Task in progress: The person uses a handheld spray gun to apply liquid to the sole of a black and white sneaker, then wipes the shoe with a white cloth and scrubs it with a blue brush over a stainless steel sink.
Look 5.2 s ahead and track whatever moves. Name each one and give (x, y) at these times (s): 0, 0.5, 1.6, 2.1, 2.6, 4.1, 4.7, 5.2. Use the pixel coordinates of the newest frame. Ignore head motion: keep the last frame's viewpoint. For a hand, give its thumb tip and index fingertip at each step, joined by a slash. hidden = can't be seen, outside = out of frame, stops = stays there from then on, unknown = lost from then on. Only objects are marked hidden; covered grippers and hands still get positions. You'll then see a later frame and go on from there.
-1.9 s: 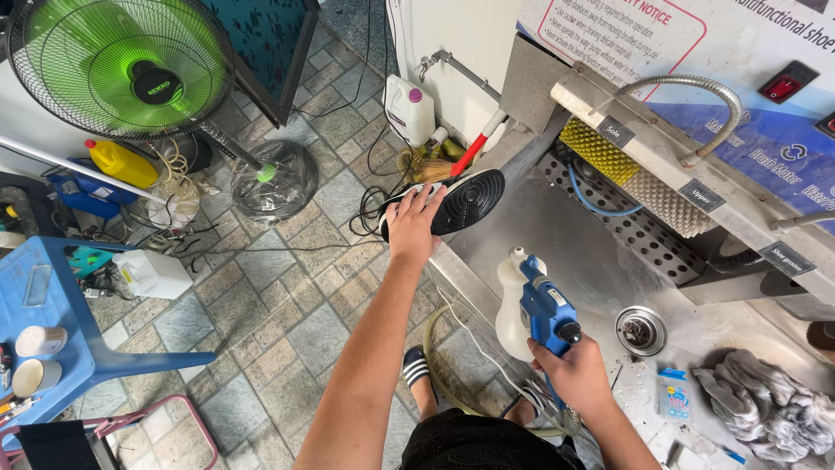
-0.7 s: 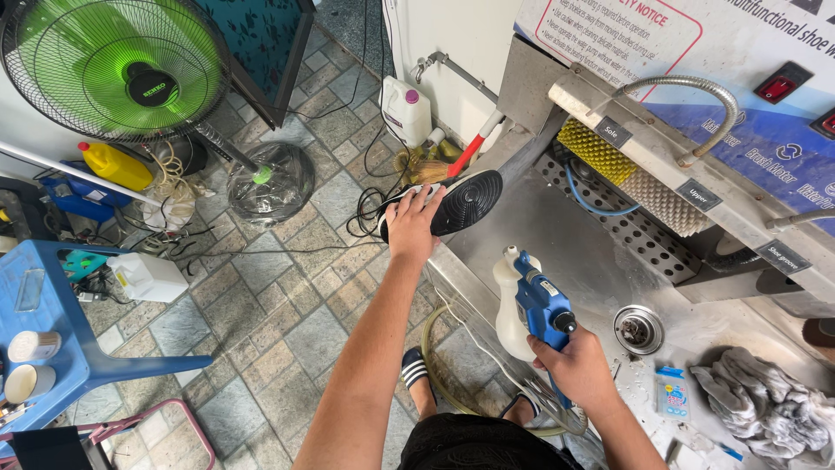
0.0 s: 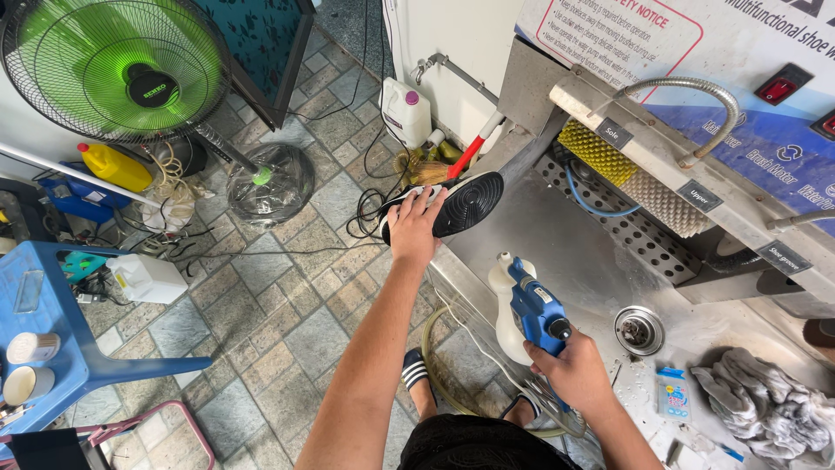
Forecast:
blue spray gun with white bottle: (531, 312) (529, 309) (551, 320) (541, 316) (539, 312) (540, 315) (546, 313) (554, 314)
right hand: (528, 346)/(535, 339) (523, 341)/(529, 337) (541, 355)/(546, 353) (530, 350)/(534, 345) (529, 344)/(533, 341) (535, 349)/(543, 343) (534, 345)/(535, 345) (544, 349)/(549, 348)

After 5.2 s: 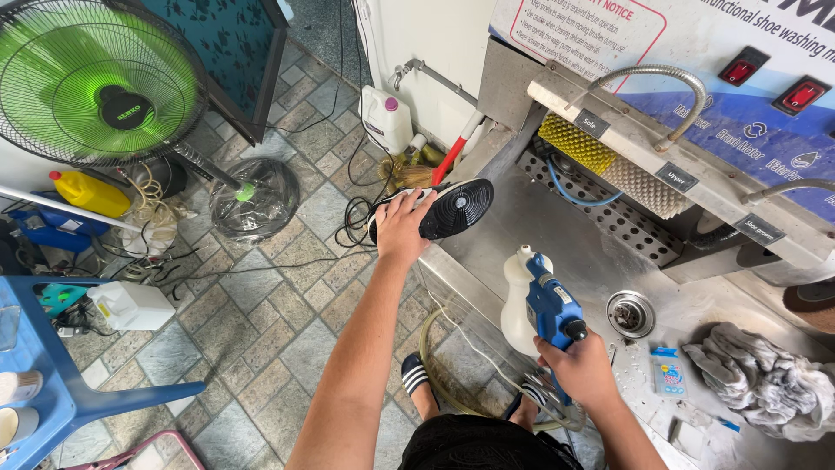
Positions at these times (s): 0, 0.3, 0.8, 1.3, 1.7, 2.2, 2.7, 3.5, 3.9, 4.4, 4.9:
blue spray gun with white bottle: (544, 307) (543, 315) (548, 317) (552, 309) (552, 306) (551, 309) (539, 310) (529, 312) stops
left hand: (427, 244)/(433, 192) (427, 244)/(433, 192) (427, 243)/(433, 191) (427, 243)/(431, 191) (427, 243)/(433, 191) (423, 233)/(431, 191) (416, 225)/(420, 189) (416, 218)/(426, 201) (415, 218)/(426, 199) (415, 216)/(429, 198) (416, 217)/(416, 203)
right hand: (537, 342)/(542, 341) (541, 352)/(550, 347) (547, 354)/(557, 352) (546, 345)/(550, 345) (545, 342)/(548, 341) (542, 343)/(544, 342) (532, 347)/(535, 348) (523, 348)/(525, 345) (523, 350)/(527, 340) (525, 352)/(529, 342) (524, 347)/(526, 347)

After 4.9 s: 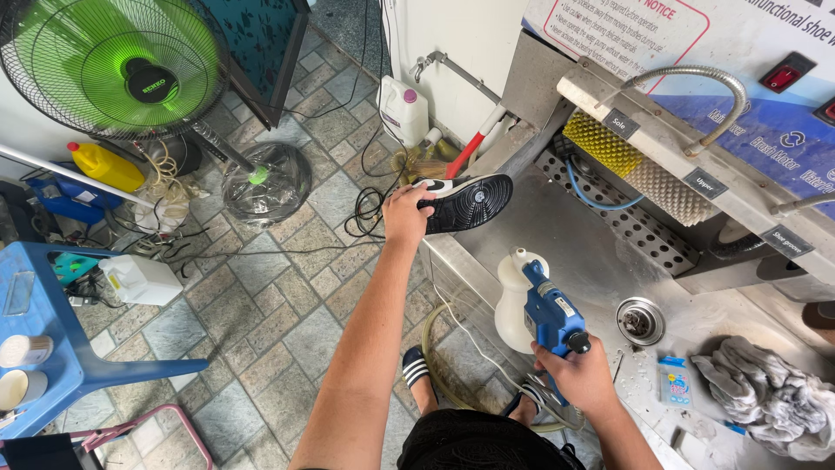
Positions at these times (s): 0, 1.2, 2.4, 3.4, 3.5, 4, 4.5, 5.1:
blue spray gun with white bottle: (541, 311) (542, 317) (541, 320) (537, 314) (535, 317) (528, 308) (526, 304) (525, 314)
left hand: (431, 211)/(432, 197) (432, 210)/(434, 197) (427, 207)/(416, 193) stops

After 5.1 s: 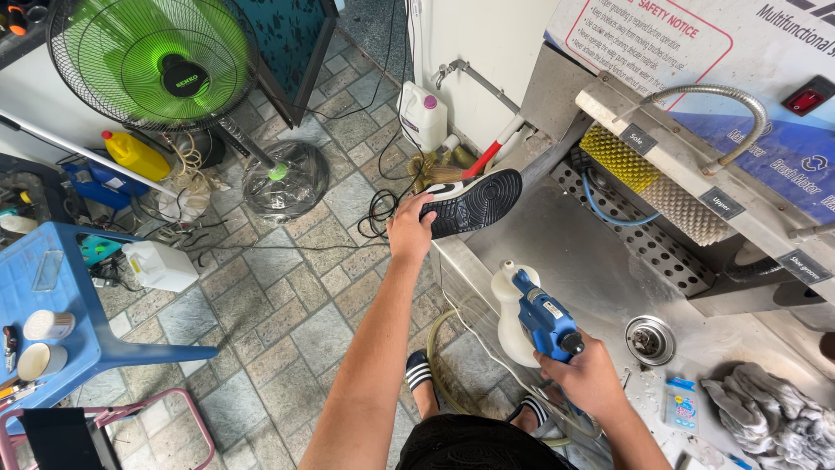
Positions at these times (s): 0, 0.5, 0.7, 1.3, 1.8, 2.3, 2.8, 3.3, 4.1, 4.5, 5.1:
blue spray gun with white bottle: (538, 320) (545, 321) (539, 322) (547, 326) (566, 344) (542, 332) (539, 332) (544, 331) (548, 327) (549, 322) (547, 320)
right hand: (540, 357)/(544, 345) (547, 358)/(554, 350) (542, 358)/(550, 350) (540, 359)/(545, 348) (560, 382)/(560, 372) (542, 371)/(550, 353) (542, 372)/(552, 355) (542, 369)/(548, 358) (539, 360)/(545, 352) stops

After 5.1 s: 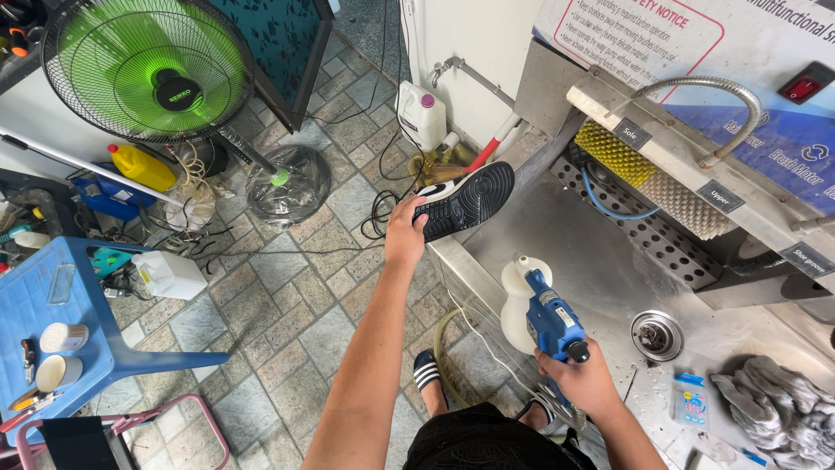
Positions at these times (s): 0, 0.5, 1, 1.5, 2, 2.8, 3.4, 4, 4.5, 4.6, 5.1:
blue spray gun with white bottle: (545, 319) (535, 321) (530, 322) (538, 319) (543, 326) (541, 322) (533, 327) (530, 324) (527, 324) (529, 321) (535, 319)
left hand: (425, 216)/(423, 199) (416, 212)/(421, 198) (418, 212)/(423, 198) (418, 214)/(423, 201) (437, 222)/(437, 213) stops

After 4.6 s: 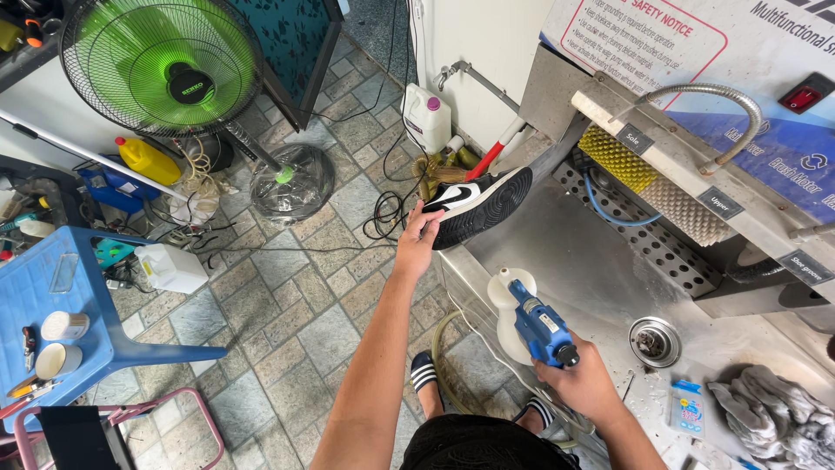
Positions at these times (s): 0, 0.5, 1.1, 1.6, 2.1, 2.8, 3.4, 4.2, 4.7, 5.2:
blue spray gun with white bottle: (532, 324) (538, 322) (525, 329) (517, 329) (517, 328) (514, 329) (525, 327) (541, 321) (526, 329) (516, 336)
left hand: (436, 222)/(443, 212) (436, 222)/(443, 213) (436, 222)/(442, 212) (437, 222)/(443, 212) (421, 214)/(443, 213) stops
right hand: (538, 366)/(539, 349) (539, 362)/(543, 350) (532, 368)/(534, 346) (527, 370)/(529, 346) (525, 369)/(527, 343) (526, 372)/(525, 342) (525, 367)/(528, 352) (534, 359)/(537, 357) (529, 372)/(532, 350) (523, 377)/(525, 351)

